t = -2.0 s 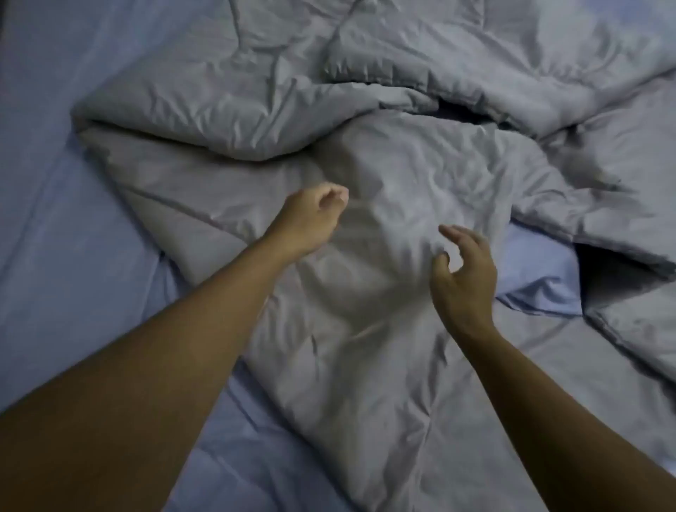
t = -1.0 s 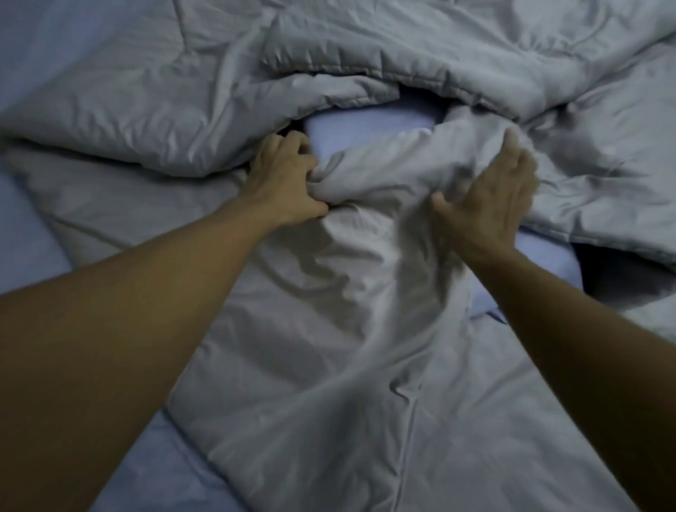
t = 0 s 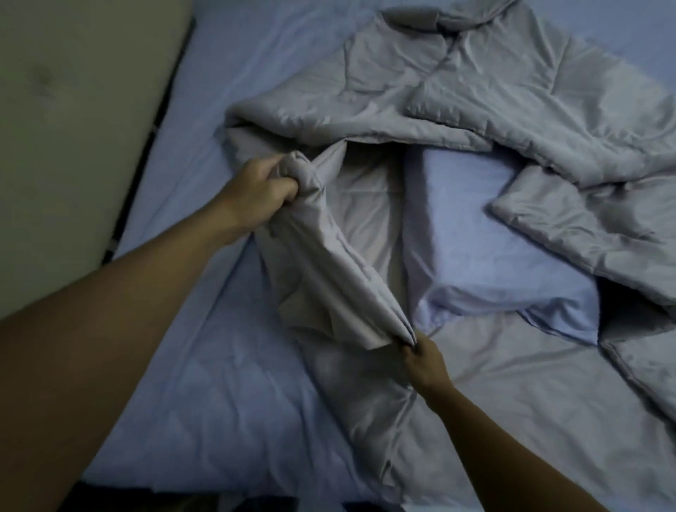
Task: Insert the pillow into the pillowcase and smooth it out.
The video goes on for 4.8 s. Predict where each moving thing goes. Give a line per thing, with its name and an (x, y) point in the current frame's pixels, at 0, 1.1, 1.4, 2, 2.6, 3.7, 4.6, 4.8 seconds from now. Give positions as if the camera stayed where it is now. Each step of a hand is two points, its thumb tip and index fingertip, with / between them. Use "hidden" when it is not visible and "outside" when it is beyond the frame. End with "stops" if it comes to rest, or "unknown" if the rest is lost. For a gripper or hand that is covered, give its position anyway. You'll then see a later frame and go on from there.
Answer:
gray quilted comforter: (465, 232) (220, 324) (223, 334) (586, 242) stops
left hand: (294, 192)/(308, 188) (41, 462)/(42, 454) (79, 423)/(75, 403) (85, 442)/(69, 421) (104, 457)/(106, 418) outside outside outside
right hand: (404, 345)/(397, 340) (183, 483)/(187, 462) (193, 454)/(191, 444) (212, 449)/(237, 405) (218, 476)/(235, 430) outside outside outside

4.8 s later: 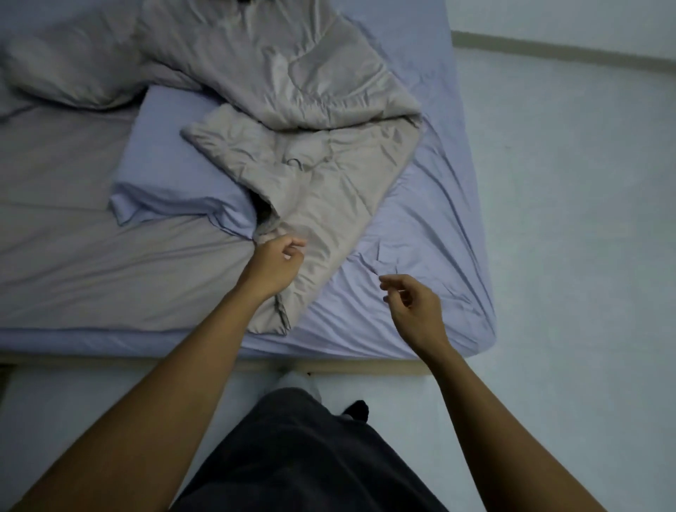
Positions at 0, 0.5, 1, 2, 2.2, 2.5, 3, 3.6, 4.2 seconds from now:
gray quilted comforter: (211, 158) (211, 158) (211, 158) (272, 190) (303, 212) (346, 205) (422, 208) (496, 250) (319, 72)
left hand: (299, 250)/(306, 246) (273, 237)/(271, 231) (285, 207)/(260, 209) (315, 213)/(298, 206) (351, 239)/(333, 228) (409, 260)/(390, 260) (489, 277)/(477, 268) (520, 329)/(507, 318) (556, 351)/(543, 334)
right hand: (394, 291)/(382, 281) (332, 222)/(316, 216) (260, 164)/(249, 161) (256, 149)/(255, 146) (301, 155)/(308, 150) (397, 186)/(394, 168) (497, 200)/(500, 193) (573, 274)/(588, 281) (624, 318)/(627, 323)

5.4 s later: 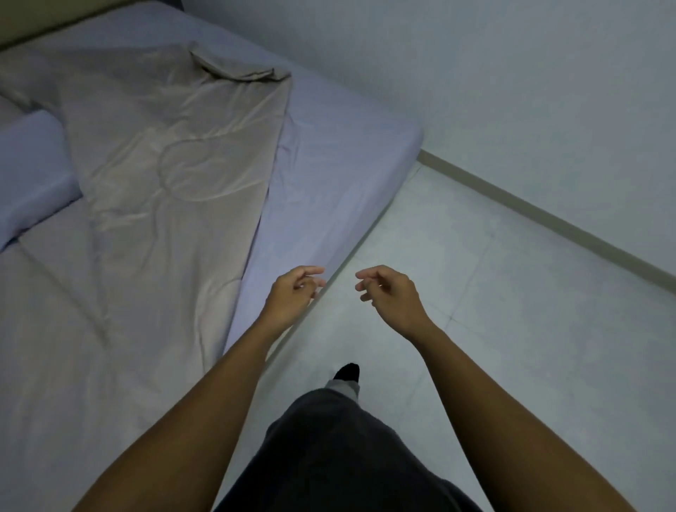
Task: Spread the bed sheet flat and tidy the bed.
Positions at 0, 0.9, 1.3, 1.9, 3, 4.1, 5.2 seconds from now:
gray quilted comforter: (116, 253) (116, 253) (116, 253) (116, 253) (146, 194) (164, 179) (251, 161)
left hand: (313, 280)/(322, 273) (402, 80)/(402, 79) (345, 61)/(346, 58) (260, 69)/(257, 65) (121, 150)/(94, 160) (230, 113)/(213, 119) (411, 105)/(396, 127)
right hand: (371, 281)/(358, 279) (447, 82)/(438, 85) (389, 56)/(383, 60) (286, 49)/(280, 51) (92, 104)/(70, 80) (221, 64)/(203, 55) (425, 73)/(404, 86)

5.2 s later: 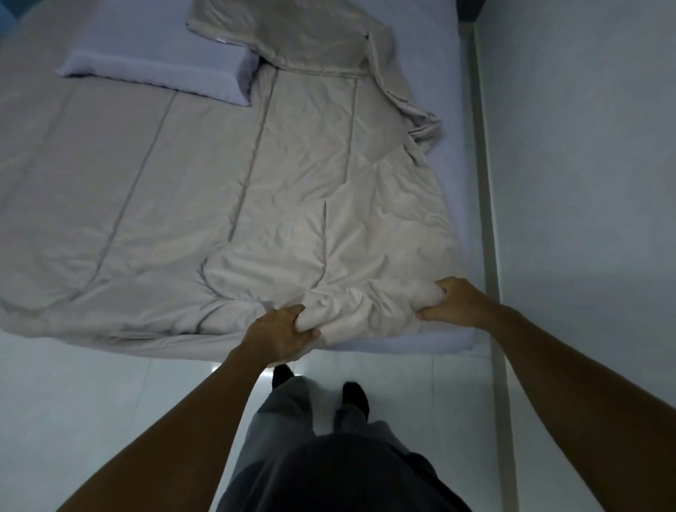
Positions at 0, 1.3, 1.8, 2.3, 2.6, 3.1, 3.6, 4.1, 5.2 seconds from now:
gray quilted comforter: (222, 179) (252, 163) stops
left hand: (320, 330)/(305, 322) (455, 419)/(448, 410) (574, 304)/(565, 307) (536, 186)/(533, 189) (533, 117)/(531, 121) (496, 50)/(491, 58) outside outside outside
right hand: (410, 320)/(420, 291) (540, 461)/(529, 449) (598, 363)/(589, 358) (604, 220)/(594, 218) (592, 123)/(586, 118) (540, 55)/(531, 55) outside outside outside

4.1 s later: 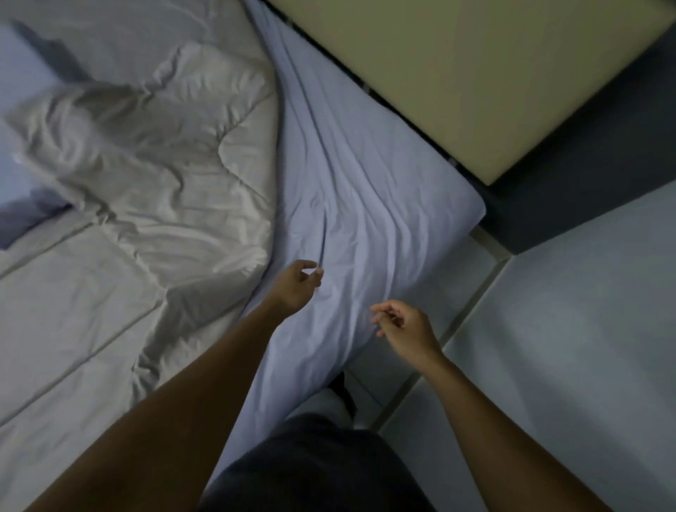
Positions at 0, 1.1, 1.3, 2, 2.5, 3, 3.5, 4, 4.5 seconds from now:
gray quilted comforter: (116, 222) (116, 222) (116, 222) (143, 261) (131, 249) (163, 208) (262, 174) (339, 145) (370, 130)
left hand: (323, 269)/(317, 269) (175, 220)/(170, 226) (170, 238)/(161, 242) (204, 244)/(196, 257) (226, 209)/(211, 219) (332, 203)/(326, 203) (421, 202)/(406, 202) (467, 200)/(460, 198) (455, 193)/(454, 191)
right hand: (382, 318)/(372, 314) (184, 187)/(179, 194) (139, 174)/(126, 173) (142, 163)/(128, 152) (214, 166)/(187, 152) (364, 158)/(346, 146) (459, 145)/(455, 137) (500, 150)/(506, 148) (496, 200)/(492, 197)

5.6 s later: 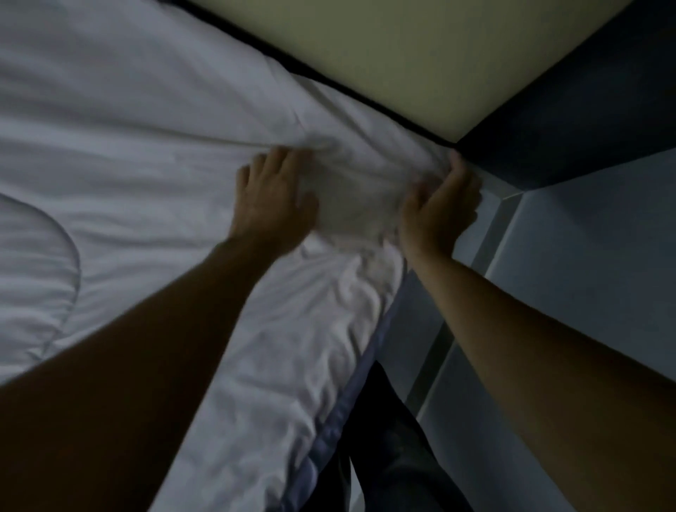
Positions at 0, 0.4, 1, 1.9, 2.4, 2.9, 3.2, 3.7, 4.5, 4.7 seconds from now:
gray quilted comforter: (180, 222) (228, 193) (180, 215) stops
left hand: (312, 193)/(303, 150) (339, 160)/(322, 92) (337, 140)/(311, 88) (307, 248)/(290, 204) (289, 178)/(271, 131) (134, 337)/(162, 304) outside outside outside outside
right hand: (425, 182)/(452, 156) (458, 141)/(455, 151) (377, 192)/(400, 157) (380, 187)/(399, 149) (377, 188)/(396, 148) (329, 359)/(322, 283) outside outside outside outside

